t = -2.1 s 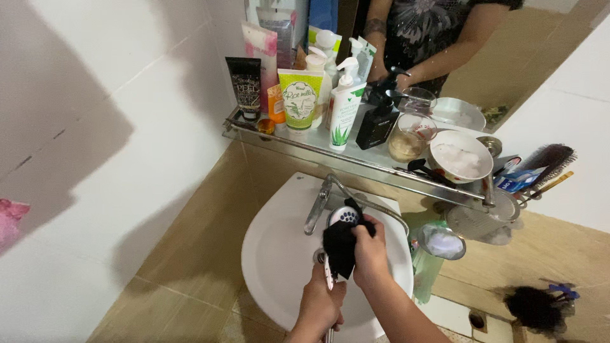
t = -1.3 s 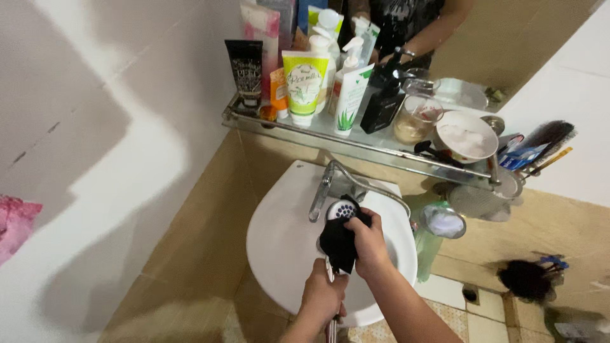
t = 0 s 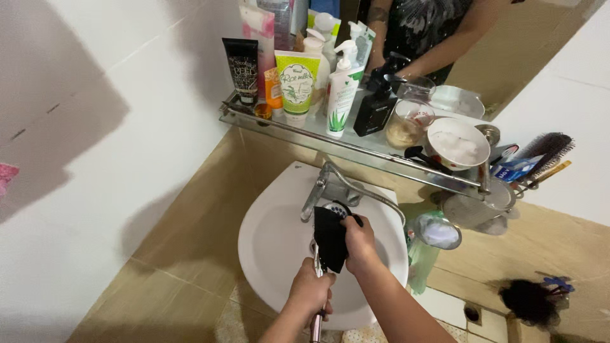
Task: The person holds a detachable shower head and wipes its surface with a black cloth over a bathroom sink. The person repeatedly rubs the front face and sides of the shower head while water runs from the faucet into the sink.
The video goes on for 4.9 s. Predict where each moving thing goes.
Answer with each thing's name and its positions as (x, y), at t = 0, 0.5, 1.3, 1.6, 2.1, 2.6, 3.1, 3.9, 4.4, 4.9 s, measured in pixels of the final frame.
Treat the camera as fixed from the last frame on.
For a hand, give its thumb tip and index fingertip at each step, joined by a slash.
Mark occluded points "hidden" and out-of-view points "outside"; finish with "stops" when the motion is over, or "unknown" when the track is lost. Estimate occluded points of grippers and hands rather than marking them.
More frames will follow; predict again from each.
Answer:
chrome handheld shower head: (335, 212) (331, 212) (318, 264) (316, 267) (313, 267) (312, 264) (313, 262) (322, 261) (316, 264) (310, 264)
black cloth: (330, 236) (326, 241) (337, 248) (335, 252) (334, 249) (333, 248) (332, 245) (339, 249) (332, 250) (326, 248)
left hand: (332, 276)/(323, 269) (330, 278)/(320, 269) (326, 287)/(316, 269) (320, 291)/(311, 274) (319, 290)/(310, 280) (325, 279)/(313, 279) (323, 282)/(309, 282) (323, 266)/(320, 286) (324, 269)/(317, 285) (317, 272)/(309, 283)
right hand: (345, 219)/(348, 214) (340, 222)/(345, 214) (337, 234)/(338, 206) (337, 234)/(337, 214) (338, 231)/(339, 214) (338, 231)/(338, 212) (340, 225)/(338, 211) (351, 230)/(348, 214) (343, 231)/(342, 215) (336, 227)/(333, 212)

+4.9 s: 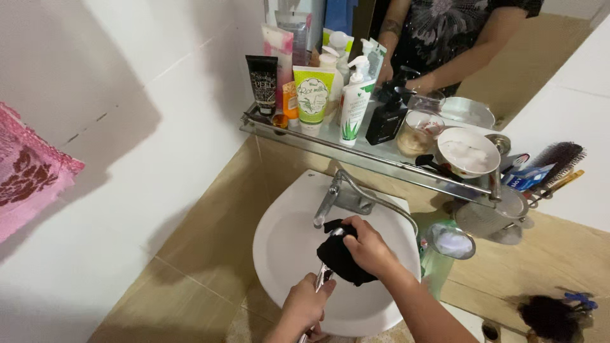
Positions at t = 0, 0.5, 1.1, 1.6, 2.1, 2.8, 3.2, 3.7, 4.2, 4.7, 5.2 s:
chrome handheld shower head: (324, 272) (331, 233) (322, 266) (321, 240) (335, 243) (333, 250) (336, 251) (337, 251) (340, 241) (334, 234) (319, 228)
black cloth: (339, 257) (358, 251) (340, 251) (327, 258) (341, 265) (342, 268) (345, 267) (345, 269) (347, 258) (348, 254) (381, 219)
left hand: (331, 281)/(323, 292) (321, 267)/(319, 278) (329, 279)/(320, 289) (326, 275)/(318, 285) (331, 278)/(320, 281) (328, 282)/(318, 280) (330, 282)/(324, 285) (332, 285)/(324, 287) (333, 274)/(329, 273) (332, 265)/(332, 264) (320, 249)/(318, 258)
right hand: (349, 236)/(346, 222) (375, 236)/(370, 221) (350, 226)/(346, 217) (337, 232)/(335, 219) (350, 225)/(350, 217) (345, 236)/(343, 224) (347, 238)/(342, 223) (348, 232)/(342, 221) (354, 222)/(347, 209) (361, 222)/(353, 208) (400, 198)/(395, 190)

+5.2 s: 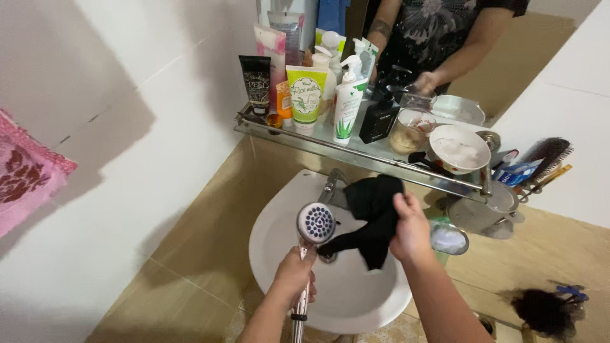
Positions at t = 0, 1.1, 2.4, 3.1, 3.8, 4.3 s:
chrome handheld shower head: (315, 227) (330, 247) (324, 240) (318, 238) (317, 232) (312, 231)
black cloth: (376, 217) (343, 261) (331, 220) (335, 235) (334, 227) (334, 234)
left hand: (316, 247)/(313, 256) (331, 262)/(321, 263) (345, 286)/(340, 275) (328, 284)/(322, 263) (334, 268)/(321, 261) (329, 273)/(318, 260)
right hand: (394, 196)/(389, 188) (331, 219)/(340, 209) (330, 228)/(331, 211) (325, 248)/(332, 208) (322, 243)/(348, 207) (333, 244)/(342, 210)

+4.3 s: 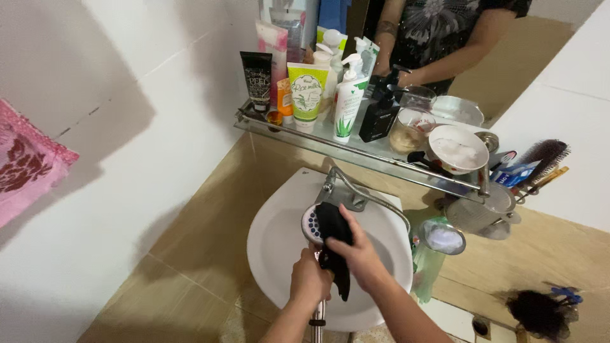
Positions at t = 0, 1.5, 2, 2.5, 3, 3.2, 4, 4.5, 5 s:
chrome handheld shower head: (312, 229) (321, 224) (318, 223) (320, 224) (324, 225) stops
black cloth: (334, 232) (337, 258) (344, 261) (344, 265) (337, 268) (340, 265) (346, 272) (350, 264) (348, 260)
left hand: (328, 271)/(317, 257) (322, 262)/(310, 254) (327, 266)/(321, 245) (326, 261)/(319, 245) (323, 262)/(316, 250) (323, 259)/(316, 245) (330, 269)/(321, 255) (329, 271)/(328, 251) (334, 274)/(329, 251)
right hand: (332, 241)/(342, 207) (336, 229)/(338, 229) (342, 229)/(344, 228) (334, 231)/(340, 227) (335, 233)/(340, 234) (341, 233)/(342, 233) (345, 234)/(348, 234) (353, 231)/(355, 229) (346, 227)/(355, 228)

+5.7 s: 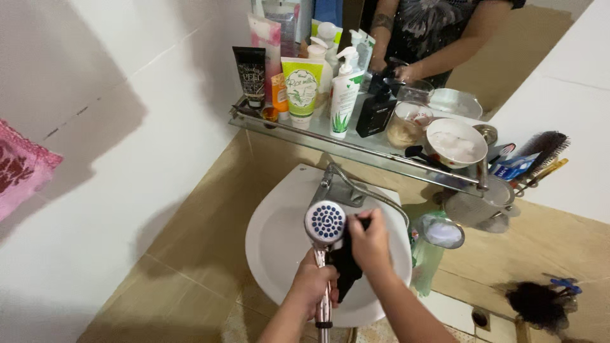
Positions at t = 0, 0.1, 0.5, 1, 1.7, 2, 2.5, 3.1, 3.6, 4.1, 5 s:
chrome handheld shower head: (325, 227) (329, 231) (326, 230) (330, 233) (329, 231) (330, 232) (332, 233) (335, 238) (335, 241) (334, 240) (343, 245)
black cloth: (345, 257) (356, 251) (354, 258) (355, 274) (362, 273) (361, 275) (351, 271) (355, 271) (357, 266) (369, 276) (383, 268)
left hand: (335, 275)/(330, 256) (338, 278)/(335, 261) (334, 279)/(331, 253) (334, 278)/(330, 259) (335, 277)/(328, 252) (331, 276)/(324, 255) (330, 272)/(322, 260) (323, 278)/(315, 262) (328, 283)/(320, 266) (329, 283)/(323, 264) (333, 287)/(331, 264)
right hand: (350, 217)/(360, 217) (363, 208)/(371, 210) (354, 225)/(360, 220) (342, 231)/(350, 220) (337, 232)/(349, 221) (340, 232)/(350, 222) (341, 232)/(350, 228) (346, 231)/(356, 229) (356, 218)/(358, 226) (341, 222)/(353, 221) (351, 229)/(357, 223)

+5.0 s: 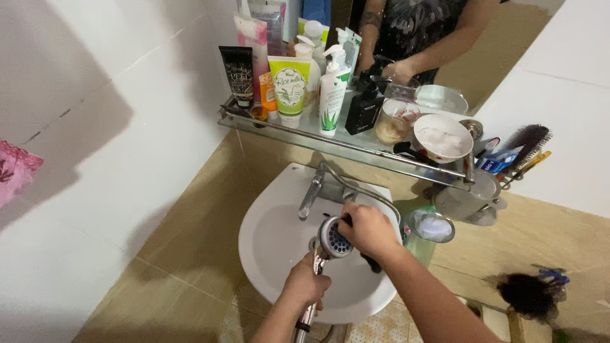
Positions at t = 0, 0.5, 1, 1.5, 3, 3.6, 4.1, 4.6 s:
chrome handheld shower head: (333, 240) (330, 236) (329, 232) (329, 231) (329, 235) (326, 229) stops
black cloth: (372, 261) (368, 250) (351, 233) (354, 254) (368, 256) (360, 250) (347, 276) (341, 265)
left hand: (324, 281)/(322, 259) (320, 281)/(322, 253) (323, 278)/(321, 251) (324, 276)/(323, 242) (320, 277)/(320, 246) (326, 276)/(325, 261) (326, 278)/(325, 251) (326, 271)/(319, 256)
right hand: (340, 224)/(346, 218) (353, 216)/(356, 210) (341, 216)/(347, 206) (341, 213)/(350, 206) (336, 219)/(341, 208) (362, 206)/(367, 206) (332, 225)/(344, 218) (337, 223)/(346, 216)

